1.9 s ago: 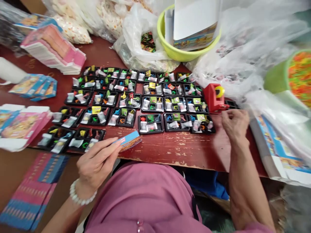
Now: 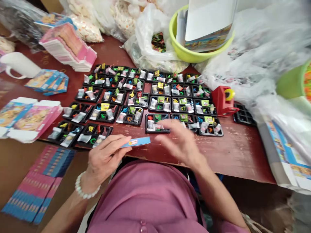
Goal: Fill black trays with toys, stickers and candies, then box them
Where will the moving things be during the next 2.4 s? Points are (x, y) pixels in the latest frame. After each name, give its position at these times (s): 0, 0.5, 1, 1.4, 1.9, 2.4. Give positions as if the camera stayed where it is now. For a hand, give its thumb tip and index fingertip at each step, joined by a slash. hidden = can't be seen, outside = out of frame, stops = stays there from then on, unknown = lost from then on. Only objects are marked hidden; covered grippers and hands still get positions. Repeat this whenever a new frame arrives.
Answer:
blue printed toy box: (137, 142) (137, 140) (139, 139) (143, 139) (140, 144) (144, 144)
left hand: (129, 144)/(133, 138) (126, 144)/(132, 137) (126, 142)/(132, 135) (134, 144)/(138, 137) (135, 150)/(142, 145) (135, 149)/(141, 142)
right hand: (164, 132)/(162, 122) (233, 103)/(235, 106) unknown

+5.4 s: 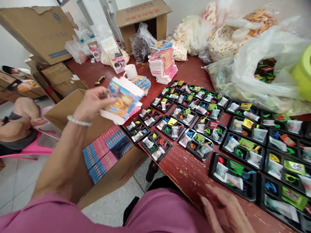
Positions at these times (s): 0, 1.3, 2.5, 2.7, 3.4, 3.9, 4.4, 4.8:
blue printed toy box: (122, 98) (226, 219) outside (226, 229) (228, 228) outside outside outside
left hand: (120, 98)/(115, 100) (210, 201)/(202, 191) (203, 207)/(198, 204) (195, 195)/(190, 198) (199, 195)/(198, 173) (200, 191)/(201, 181) (203, 204)/(211, 200) (201, 197)/(207, 190)

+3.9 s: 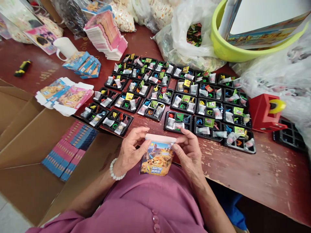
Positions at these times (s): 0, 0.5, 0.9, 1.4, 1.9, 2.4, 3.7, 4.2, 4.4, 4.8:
left hand: (150, 140)/(150, 133) (152, 147)/(156, 142) (151, 144)/(155, 137) (152, 146)/(156, 141) (155, 141)/(158, 140) (157, 140)/(158, 139) (158, 148)/(157, 135) (163, 151)/(161, 145) (165, 151)/(163, 145) (166, 151)/(164, 143)
right hand: (174, 143)/(176, 134) (174, 147)/(174, 147) (173, 144)/(169, 144) (169, 147)/(168, 146) (172, 144)/(167, 144) (173, 142)/(169, 142) (173, 146)/(169, 142) (172, 138)/(167, 136) (168, 139)/(164, 141) (168, 145)/(164, 145)

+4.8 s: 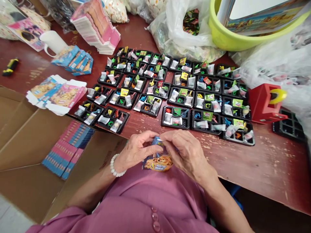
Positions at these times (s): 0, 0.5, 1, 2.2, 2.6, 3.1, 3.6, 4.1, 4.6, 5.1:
left hand: (162, 147)/(161, 139) (158, 147)/(159, 145) (157, 141)/(158, 144) (158, 153)/(168, 147) (164, 143)/(158, 150) (161, 141)/(153, 145) (157, 152)/(162, 146) (153, 140)/(157, 136) (150, 141)/(160, 142) (150, 139)/(160, 139)
right hand: (164, 140)/(160, 141) (171, 151)/(166, 143) (174, 145)/(172, 146) (179, 151)/(169, 144) (173, 147)/(166, 143) (170, 145)/(164, 141) (174, 149)/(167, 141) (248, 132)/(250, 120) unknown

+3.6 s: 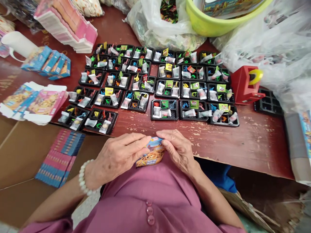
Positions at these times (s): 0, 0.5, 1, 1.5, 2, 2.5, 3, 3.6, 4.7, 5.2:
blue printed toy box: (151, 153) (145, 146) (151, 149) (150, 147) (147, 146) (152, 149) (138, 154) (103, 182) (98, 146) (102, 146)
black tray filled with toys and candies: (100, 121) (100, 121) (100, 121) (100, 121) (100, 121) (100, 121) (100, 121) (100, 121) (112, 129) (115, 141)
left hand: (145, 147)/(150, 140) (140, 136)/(144, 131) (138, 137)/(148, 137) (139, 135)/(147, 134) (140, 136)/(143, 130) (144, 151)/(154, 141) (125, 144)/(131, 136) (114, 187)/(119, 148) (110, 155)/(95, 133) (110, 159)/(99, 129)
right hand: (163, 141)/(154, 135) (228, 115)/(228, 102) unknown

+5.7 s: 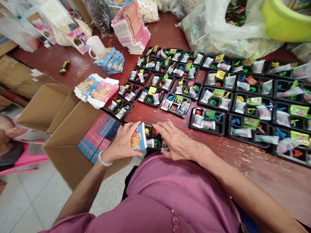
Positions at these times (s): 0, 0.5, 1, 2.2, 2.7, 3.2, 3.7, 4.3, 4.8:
blue printed toy box: (138, 138) (140, 137) (134, 136) (150, 131) (155, 133) (156, 134) (156, 134) (158, 134) (167, 139)
black tray filled with toys and candies: (155, 138) (156, 138) (159, 138) (167, 127) (169, 128) (173, 131) (173, 131) (174, 130) (178, 133)
left hand: (142, 154)/(141, 122) (142, 153)/(141, 120) (139, 158)/(140, 120) (152, 148)/(151, 112) (160, 151)/(157, 113) (160, 148)/(159, 114) (159, 147)/(160, 116) (162, 149)/(163, 115) (169, 151)/(173, 118)
right hand: (163, 147)/(152, 126) (164, 147)/(152, 126) (170, 148)/(157, 124) (174, 134)/(177, 114) (170, 140)/(159, 136) (172, 135)/(174, 126) (179, 136)/(171, 130) (171, 141)/(164, 136) (170, 138)/(165, 139)

